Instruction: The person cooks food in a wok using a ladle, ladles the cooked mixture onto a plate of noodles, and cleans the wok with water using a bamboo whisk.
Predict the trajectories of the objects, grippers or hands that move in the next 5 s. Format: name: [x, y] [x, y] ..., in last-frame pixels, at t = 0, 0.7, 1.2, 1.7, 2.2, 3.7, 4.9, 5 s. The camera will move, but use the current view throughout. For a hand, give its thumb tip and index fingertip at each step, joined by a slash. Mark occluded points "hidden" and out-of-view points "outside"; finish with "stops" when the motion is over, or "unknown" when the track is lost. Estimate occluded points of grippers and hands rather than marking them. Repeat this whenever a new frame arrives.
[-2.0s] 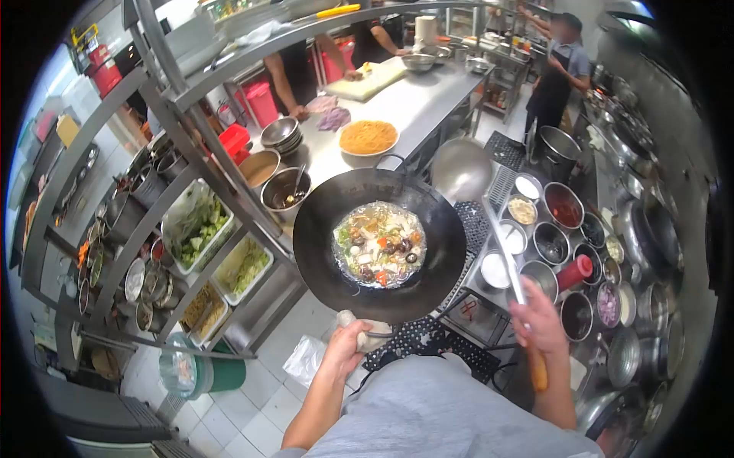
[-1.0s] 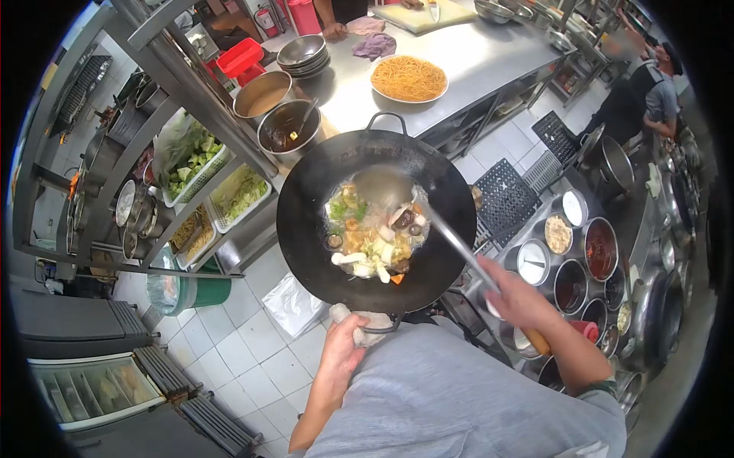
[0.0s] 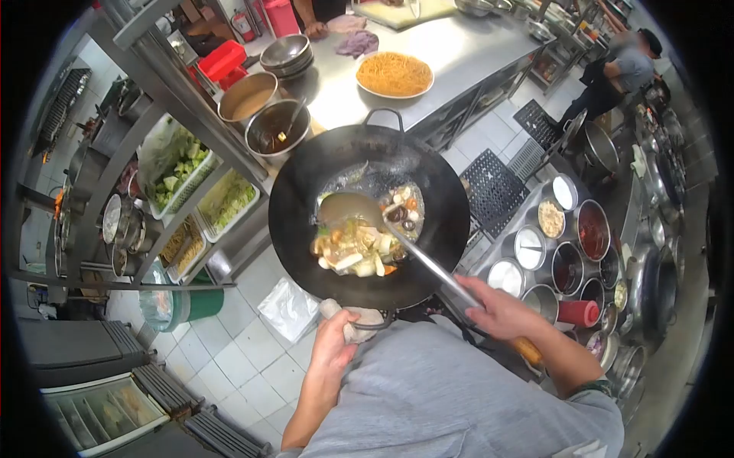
black wok: [369, 218] [366, 218] [367, 218] [367, 217] [364, 217] [387, 188] [385, 195] [386, 196]
metal ladle with wooden handle: [413, 250] [463, 198] [463, 219] [455, 219] [412, 271] [439, 77] [438, 192] [417, 215]
beige cloth: [356, 319] [355, 321] [356, 321] [355, 319] [356, 315] [374, 298] [364, 297] [365, 298]
left hand: [356, 314]/[362, 304] [356, 312]/[360, 305] [356, 312]/[359, 305] [354, 312]/[360, 302] [354, 307]/[362, 299] [373, 292]/[380, 283] [363, 289]/[367, 280] [363, 289]/[367, 283]
right hand: [470, 310]/[460, 274] [497, 262]/[494, 226] [494, 292]/[494, 255] [491, 294]/[492, 254] [467, 310]/[447, 292] [451, 97]/[447, 89] [469, 239]/[462, 206] [469, 268]/[457, 235]

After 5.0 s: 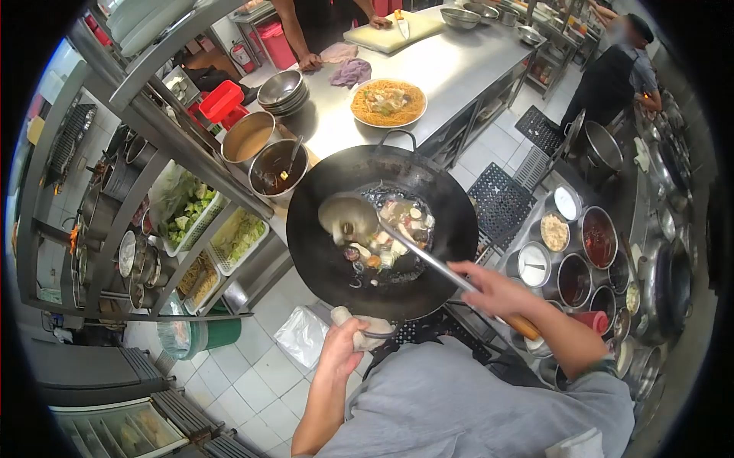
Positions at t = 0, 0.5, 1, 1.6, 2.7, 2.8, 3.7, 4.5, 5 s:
metal ladle with wooden handle: [413, 248] [430, 281] [432, 266] [428, 109] [440, 288] [427, 299] [407, 298] [425, 294] [469, 288]
beige cloth: [367, 330] [368, 329] [363, 334] [372, 334] [380, 319] [376, 323] [368, 332] [368, 321] [358, 330]
left hand: [365, 322]/[369, 315] [370, 320]/[370, 307] [358, 325]/[369, 320] [370, 326]/[379, 319] [382, 315]/[381, 300] [378, 317]/[379, 304] [371, 326]/[371, 309] [374, 317]/[371, 300] [365, 326]/[354, 305]
right hand: [466, 296]/[454, 264] [462, 328]/[451, 302] [464, 301]/[455, 285] [444, 138]/[438, 124] [475, 338]/[466, 314] [486, 332]/[460, 317] [471, 344]/[449, 327] [477, 328]/[458, 313] [497, 344]/[492, 317]

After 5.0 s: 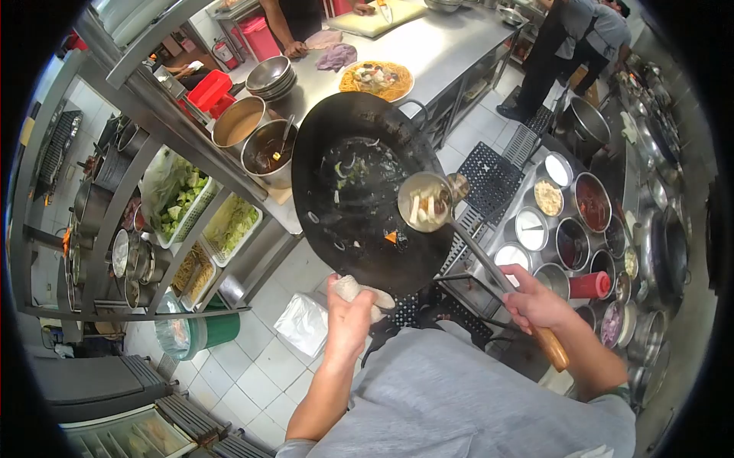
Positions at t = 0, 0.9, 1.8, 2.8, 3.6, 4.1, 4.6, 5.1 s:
black wok: [372, 195] [367, 210] [370, 209] [371, 208] [593, 279] outside [573, 457] [575, 453]
metal ladle with wooden handle: [473, 246] [418, 80] [412, 77] [424, 67] [644, 395] outside outside outside
beige cloth: [364, 297] [362, 309] [369, 308] [363, 311] [500, 375] outside outside [548, 415]
left hand: [370, 292]/[357, 272] [358, 303]/[364, 295] [366, 300]/[361, 289] [359, 301]/[359, 293] [503, 383]/[512, 344] outside outside/[567, 453] [559, 423]/[553, 419]
right hand: [507, 301]/[498, 274] [434, 108]/[431, 95] [424, 100]/[421, 88] [429, 92]/[430, 89] [544, 449]/[555, 435] outside outside outside

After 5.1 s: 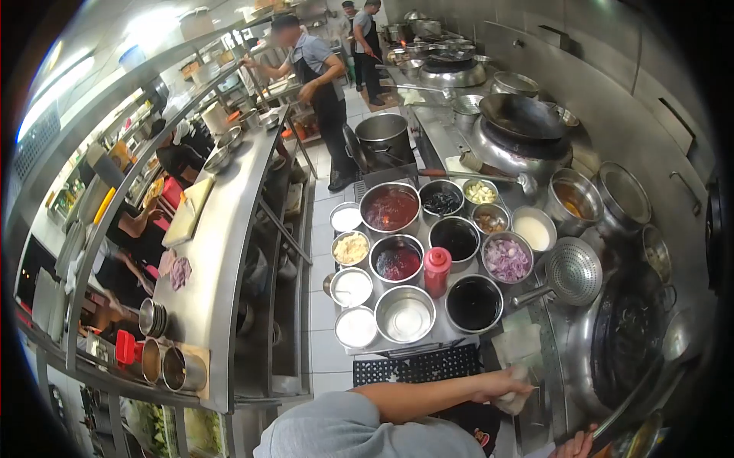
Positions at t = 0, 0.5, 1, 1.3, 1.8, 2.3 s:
metal ladle with wooden handle: [642, 387] [667, 307] [650, 222] [669, 226] [664, 327] [678, 249]
beige cloth: [514, 389] [515, 360] [512, 347] [517, 347] [528, 336] [524, 345]
left hand: [532, 385]/[530, 383] [534, 363]/[534, 362] [536, 348]/[530, 332] [538, 350]/[531, 333] [543, 359]/[539, 328] [512, 379]/[516, 348]
right hand: [593, 433]/[577, 450] [635, 374]/[637, 358] [644, 245]/[643, 245] [681, 247]/[678, 249] [662, 383]/[666, 367] [664, 298]/[670, 286]

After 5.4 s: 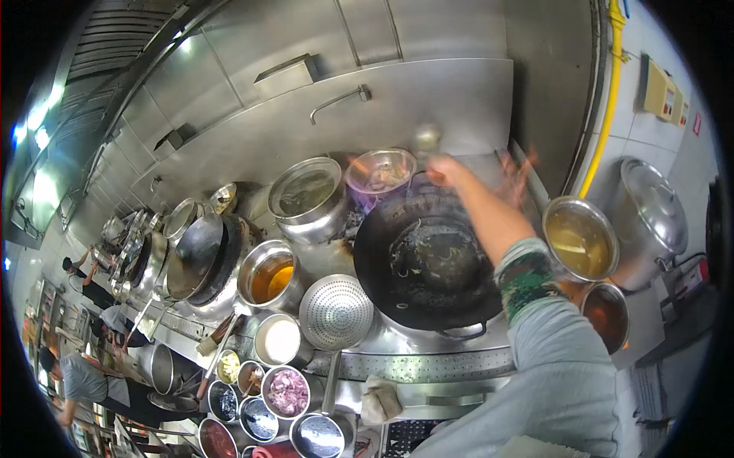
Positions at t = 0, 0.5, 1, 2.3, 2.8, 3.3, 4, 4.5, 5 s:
metal ladle with wooden handle: hidden hidden hidden [345, 168] [306, 219] [315, 197] [334, 192] [472, 225] [506, 301]

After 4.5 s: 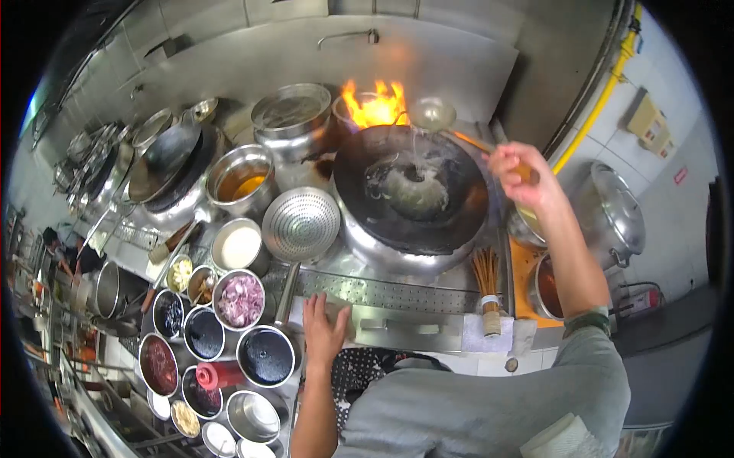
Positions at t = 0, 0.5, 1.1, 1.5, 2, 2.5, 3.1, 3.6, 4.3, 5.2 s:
metal ladle with wooden handle: [464, 137] [486, 208] [376, 96] [312, 106] [360, 108] [418, 248] [403, 217] [373, 214] [383, 207] [383, 196]
bamboo whisk: [487, 291] [487, 291] [487, 291] hidden hidden hidden [488, 296] [523, 292] [421, 202] [472, 160]
left hand: [345, 311]/[323, 295] [455, 268]/[448, 244] [448, 263]/[441, 247] [369, 369]/[347, 350] [344, 408]/[332, 385] [422, 260]/[444, 262] [369, 252]/[369, 245] [353, 224]/[334, 227] [368, 213]/[348, 204] [327, 237]/[318, 232]
right hand: [505, 148]/[503, 151] [535, 244]/[532, 239] [407, 138]/[402, 126] [323, 122]/[324, 121] [415, 105]/[418, 107] [474, 276]/[452, 273] [485, 330]/[498, 305] [549, 329]/[538, 317] [454, 206]/[451, 205] [512, 190]/[506, 178]

